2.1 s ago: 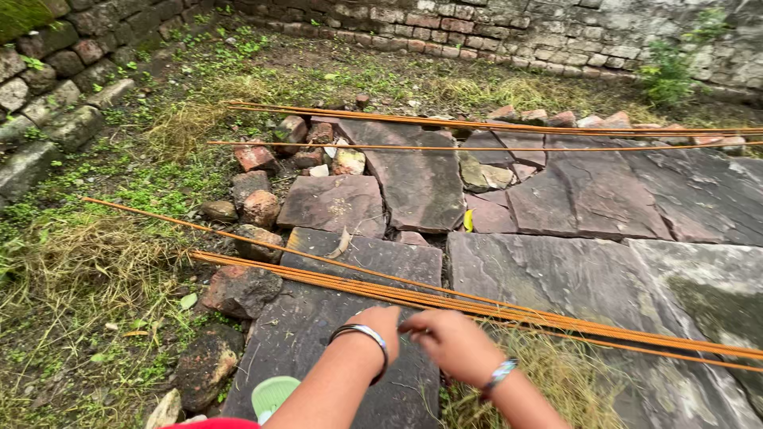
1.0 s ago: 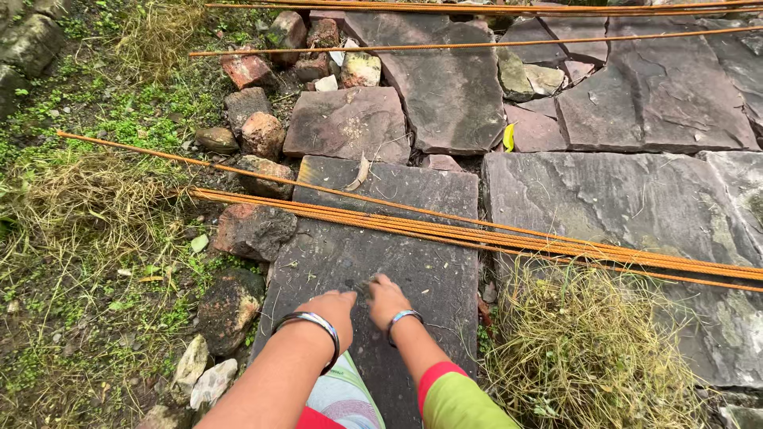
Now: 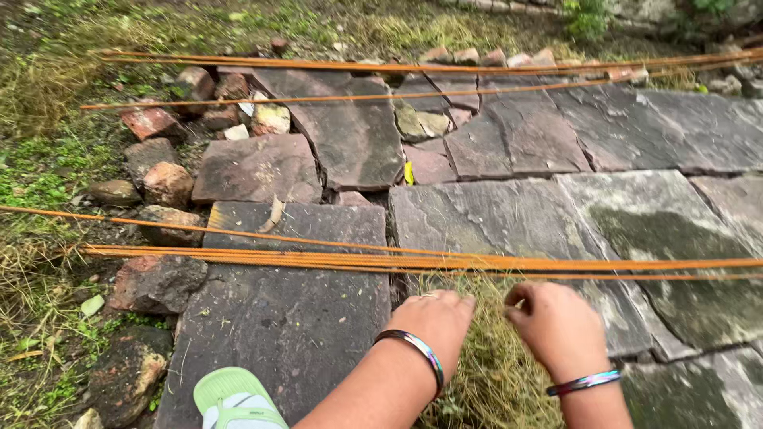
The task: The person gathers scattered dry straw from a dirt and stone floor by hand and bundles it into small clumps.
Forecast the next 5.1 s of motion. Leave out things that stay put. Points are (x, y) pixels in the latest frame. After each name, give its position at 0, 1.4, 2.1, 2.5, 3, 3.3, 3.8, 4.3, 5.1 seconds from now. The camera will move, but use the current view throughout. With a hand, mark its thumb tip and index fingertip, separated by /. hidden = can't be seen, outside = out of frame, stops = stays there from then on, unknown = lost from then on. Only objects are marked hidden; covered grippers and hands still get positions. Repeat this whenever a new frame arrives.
left hand: (447, 337)/(467, 297) outside outside outside outside outside outside outside outside
right hand: (515, 312)/(514, 300) outside (101, 310)/(94, 310) (49, 325)/(43, 324) outside (7, 369)/outside outside outside (109, 335)/(97, 303)

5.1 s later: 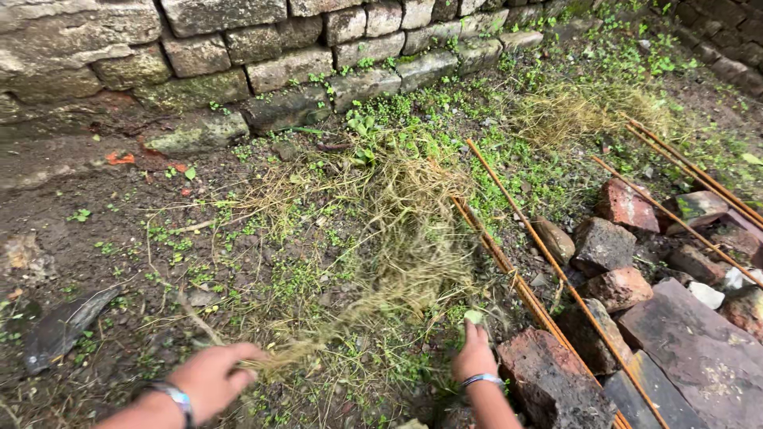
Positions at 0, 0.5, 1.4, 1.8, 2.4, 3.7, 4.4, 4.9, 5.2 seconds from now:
bundle of dry straw: (304, 347) (326, 343) (308, 335) (317, 346) (321, 342) (277, 350) (222, 318) (377, 296) (476, 324)
left hand: (251, 375)/(262, 358) (282, 350)/(290, 340) (252, 346)/(256, 333) (266, 353)/(272, 343) (268, 351)/(274, 342) (263, 357)/(273, 321) (137, 295)/(137, 287) (361, 270)/(353, 260) (475, 314)/(475, 287)
right hand: (452, 348)/(468, 315) (371, 361)/(371, 359) (353, 378)/(349, 372) (380, 349)/(374, 341) (386, 343)/(381, 337) (288, 356)/(276, 336) (415, 377)/(418, 376) (376, 357)/(381, 304) (497, 341)/(503, 309)

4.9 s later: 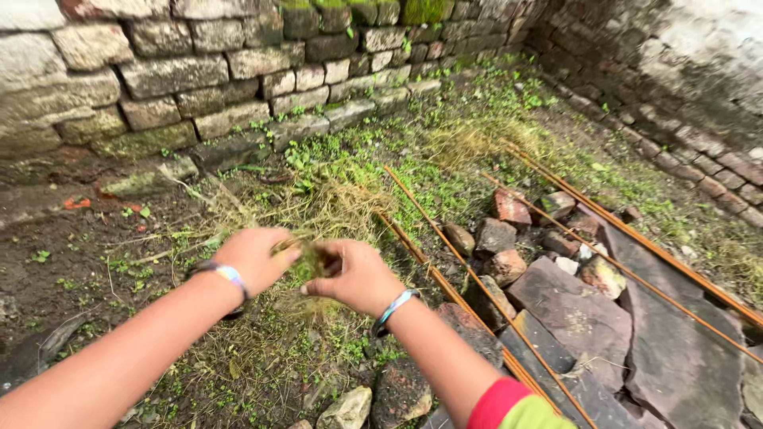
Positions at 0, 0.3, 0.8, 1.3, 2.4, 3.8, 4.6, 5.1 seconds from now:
bundle of dry straw: (308, 265) (361, 261) (417, 248) (410, 255) (687, 249) outside hidden hidden
left hand: (296, 252)/(291, 249) (358, 253)/(361, 243) (386, 280)/(373, 238) (352, 239)/(338, 231) (543, 273)/(512, 225) outside outside outside
right hand: (306, 292)/(309, 264) (371, 266)/(375, 251) (453, 228)/(451, 228) (464, 215)/(455, 212) (676, 267)/(662, 239) outside outside outside

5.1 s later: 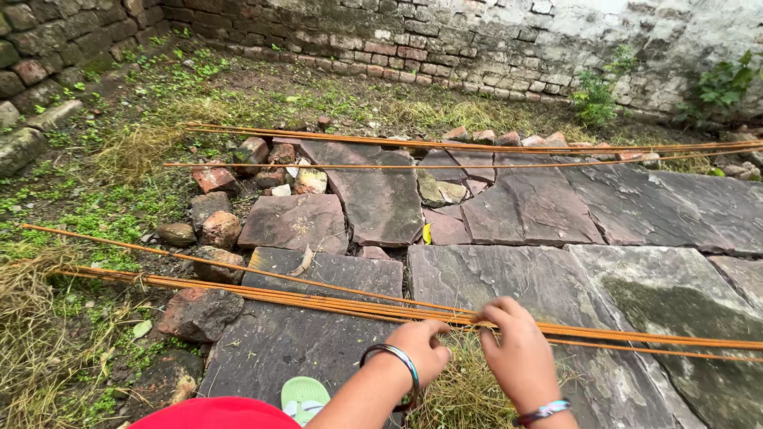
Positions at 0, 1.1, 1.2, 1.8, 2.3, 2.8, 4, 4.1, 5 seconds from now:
left hand: (444, 354)/(446, 331) outside outside outside outside outside outside outside outside
right hand: (480, 331)/(478, 320) outside (17, 350)/(0, 356) outside outside outside outside outside outside

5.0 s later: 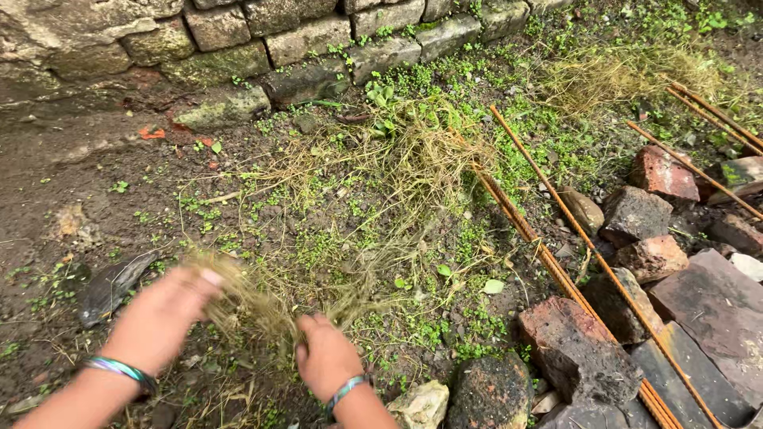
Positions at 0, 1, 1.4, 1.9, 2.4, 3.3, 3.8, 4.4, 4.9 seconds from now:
bundle of dry straw: (256, 310) (255, 308) (131, 265) (163, 287) (274, 319) (388, 252) (723, 213) hidden hidden
left hand: (213, 278)/(220, 285) (266, 319)/(249, 309) (120, 229)/(140, 235) (166, 294)/(180, 292) (259, 320)/(259, 320) (364, 258)/(375, 231) (677, 291)/(638, 147) unknown
right hand: (305, 355)/(296, 328) (267, 316)/(275, 273) (317, 332)/(325, 334) (372, 336)/(376, 337) (285, 308)/(287, 309) (373, 243)/(385, 246) (729, 263)/(716, 246) unknown

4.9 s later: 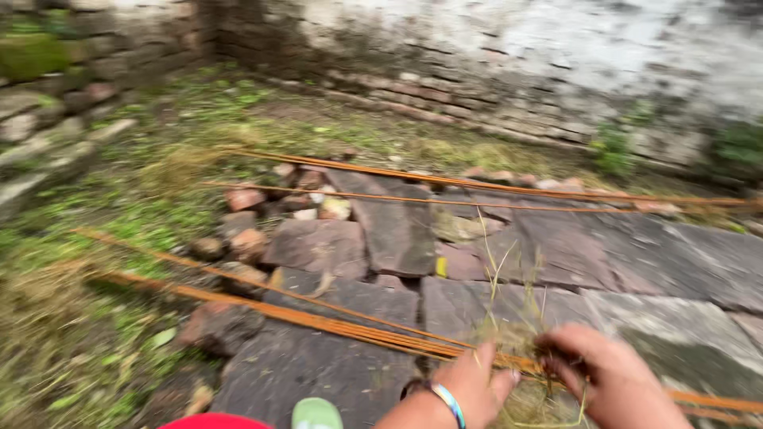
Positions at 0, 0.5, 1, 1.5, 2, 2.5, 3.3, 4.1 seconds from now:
bundle of dry straw: (525, 352) (523, 427) hidden hidden hidden hidden hidden hidden
left hand: (515, 377)/(493, 350) outside/(504, 383) (493, 428)/(488, 384) (495, 424)/(488, 380) (401, 360)/(387, 336) (209, 282)/(200, 258) outside outside
right hand: (542, 361)/(538, 342) outside outside outside (429, 360)/(437, 362) (239, 306)/(249, 298) outside outside

